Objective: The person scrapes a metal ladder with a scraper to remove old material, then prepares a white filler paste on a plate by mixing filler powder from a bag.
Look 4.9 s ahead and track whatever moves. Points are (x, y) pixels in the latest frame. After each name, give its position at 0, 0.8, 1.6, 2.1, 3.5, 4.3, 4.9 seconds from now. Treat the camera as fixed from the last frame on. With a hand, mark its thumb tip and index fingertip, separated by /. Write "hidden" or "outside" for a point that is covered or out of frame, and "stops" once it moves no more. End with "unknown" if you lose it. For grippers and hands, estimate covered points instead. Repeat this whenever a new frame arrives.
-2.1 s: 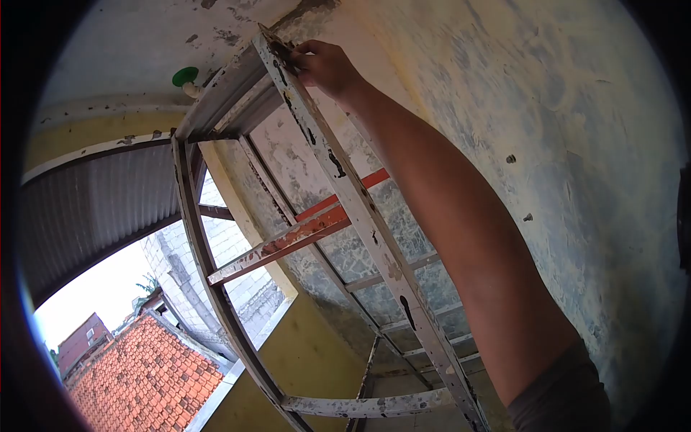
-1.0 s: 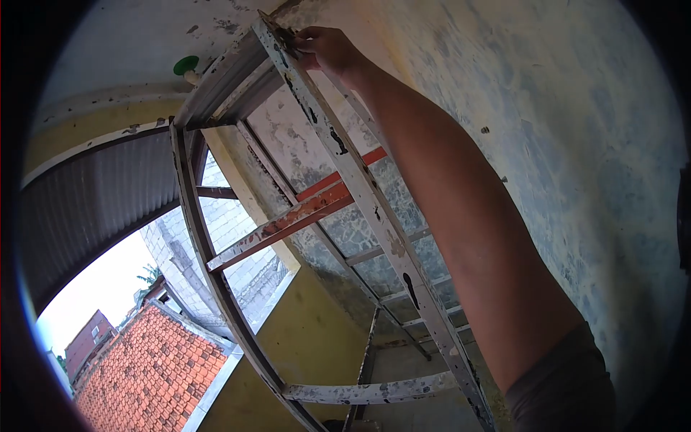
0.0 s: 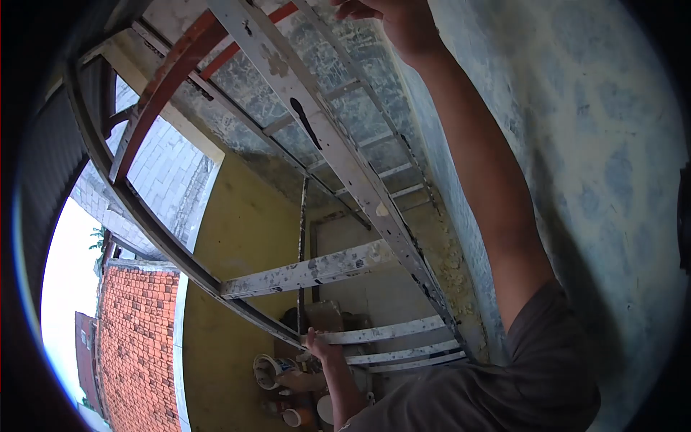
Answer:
paint-stained aluminium stepladder: (292, 184) (288, 184) (283, 208) (285, 212) (341, 239) (354, 244) (347, 259)
right hand: outside (402, 155)/(412, 146) (407, 159)/(413, 156) (410, 173)/(416, 173) (445, 284)/(441, 288) (443, 284)/(442, 286) (448, 262)/(455, 249)

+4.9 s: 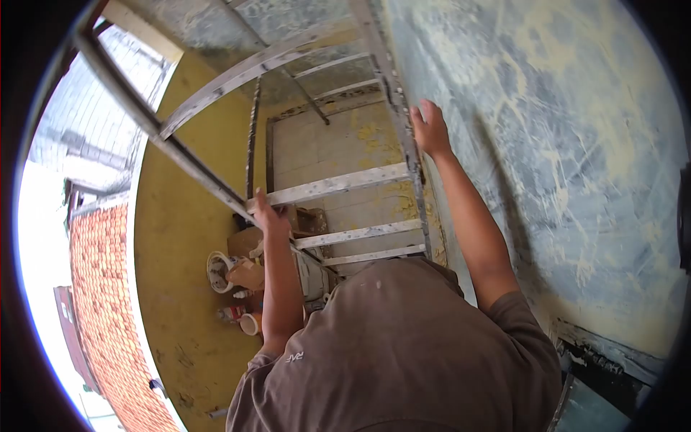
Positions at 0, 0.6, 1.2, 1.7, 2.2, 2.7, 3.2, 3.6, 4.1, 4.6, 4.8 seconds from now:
paint-stained aluminium stepladder: (302, 108) (304, 108) (304, 108) (287, 13) outside outside outside outside outside outside outside
left hand: (257, 189)/(262, 191) (233, 239)/(240, 237) (254, 218)/(259, 216) (220, 189)/(221, 186) outside outside unknown
right hand: (412, 109)/(420, 100) (440, 225)/(443, 229) (360, 72)/(366, 70) (386, 78)/(394, 79) (384, 84)/(395, 85) (391, 82)/(390, 100) (388, 87)/(398, 88) (386, 84)/(391, 90) (391, 88)/(393, 96) (399, 89)/(404, 94) (395, 86)/(405, 92)

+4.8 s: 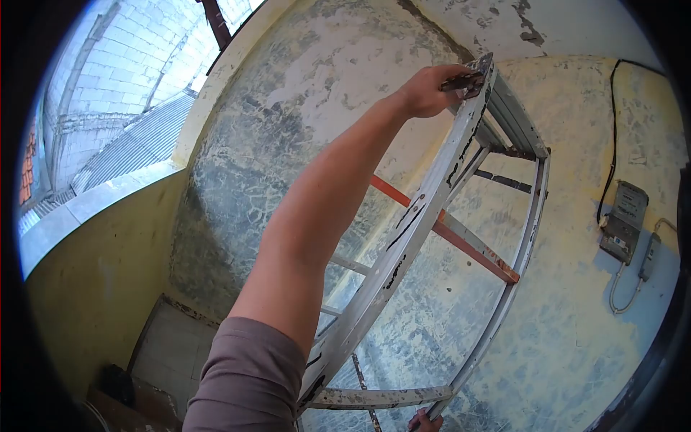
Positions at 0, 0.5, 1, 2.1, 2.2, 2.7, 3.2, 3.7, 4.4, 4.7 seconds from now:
paint-stained aluminium stepladder: (405, 275) (405, 267) (397, 267) (382, 260) (380, 257) (375, 245) (375, 249) (368, 236) (372, 230) (377, 237)
left hand: (458, 91)/(467, 72) (469, 94)/(472, 81) (465, 96)/(465, 81) (446, 86)/(446, 88) (446, 88)/(446, 91) (448, 91)/(449, 93) (448, 87)/(452, 91) (452, 90)/(451, 96) (456, 99)/(452, 98) (461, 107)/(456, 105)
right hand: (418, 409)/(422, 413) (424, 406)/(424, 416) (420, 402)/(419, 413) (401, 191)/(415, 207) (400, 190)/(415, 207) (396, 191)/(410, 203) (399, 169)/(405, 202) (403, 175)/(408, 204) (412, 180)/(418, 204) (415, 188)/(417, 210)

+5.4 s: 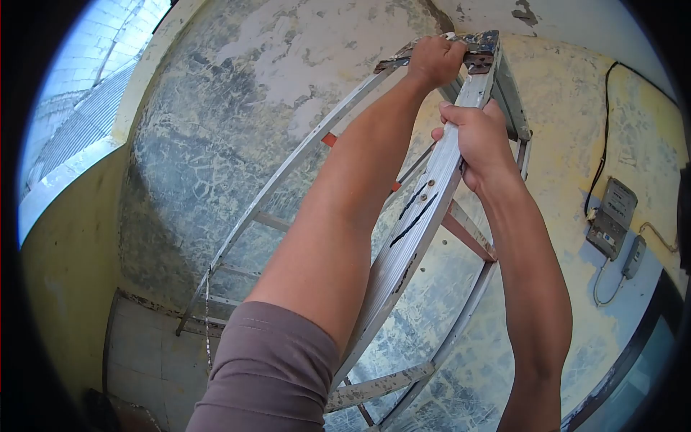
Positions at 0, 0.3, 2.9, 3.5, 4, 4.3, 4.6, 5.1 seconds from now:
paint-stained aluminium stepladder: (383, 248) (379, 246) (289, 371) (305, 377) (299, 353) stops
left hand: (462, 47)/(456, 57) (462, 53)/(463, 59) outside outside unknown
right hand: (445, 102)/(453, 105) (451, 112)/(454, 114) (418, 355)/(431, 338) (325, 425)/(337, 428) (331, 426)/(339, 427) (330, 426)/(339, 427) (330, 425)/(340, 427) (332, 424)/(345, 427)

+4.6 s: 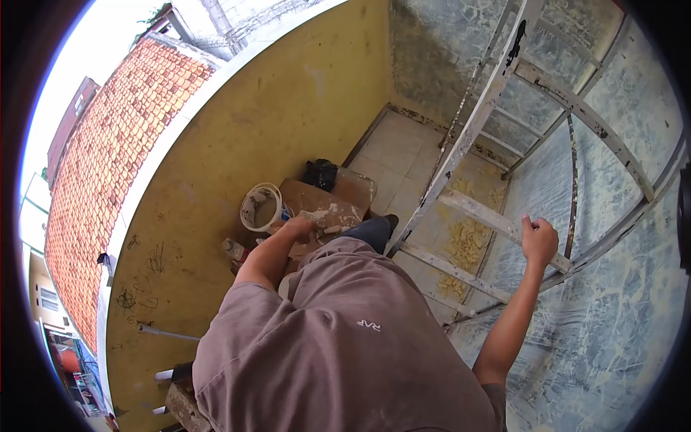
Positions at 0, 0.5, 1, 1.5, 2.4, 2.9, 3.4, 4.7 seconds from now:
left hand: (305, 242)/(316, 234) (217, 114)/(203, 86) (215, 114)/(201, 91) (215, 114)/(202, 90) (214, 114)/(204, 86) (241, 88)/(223, 74) (264, 65)/(254, 47) (354, 1)/outside
right hand: (527, 214)/(533, 230) (528, 228)/(536, 241) (535, 230)/(539, 241) (527, 225)/(530, 234) (527, 223)/(530, 227) (525, 228)/(528, 237) (523, 229)/(528, 237) (534, 252)/(546, 263)

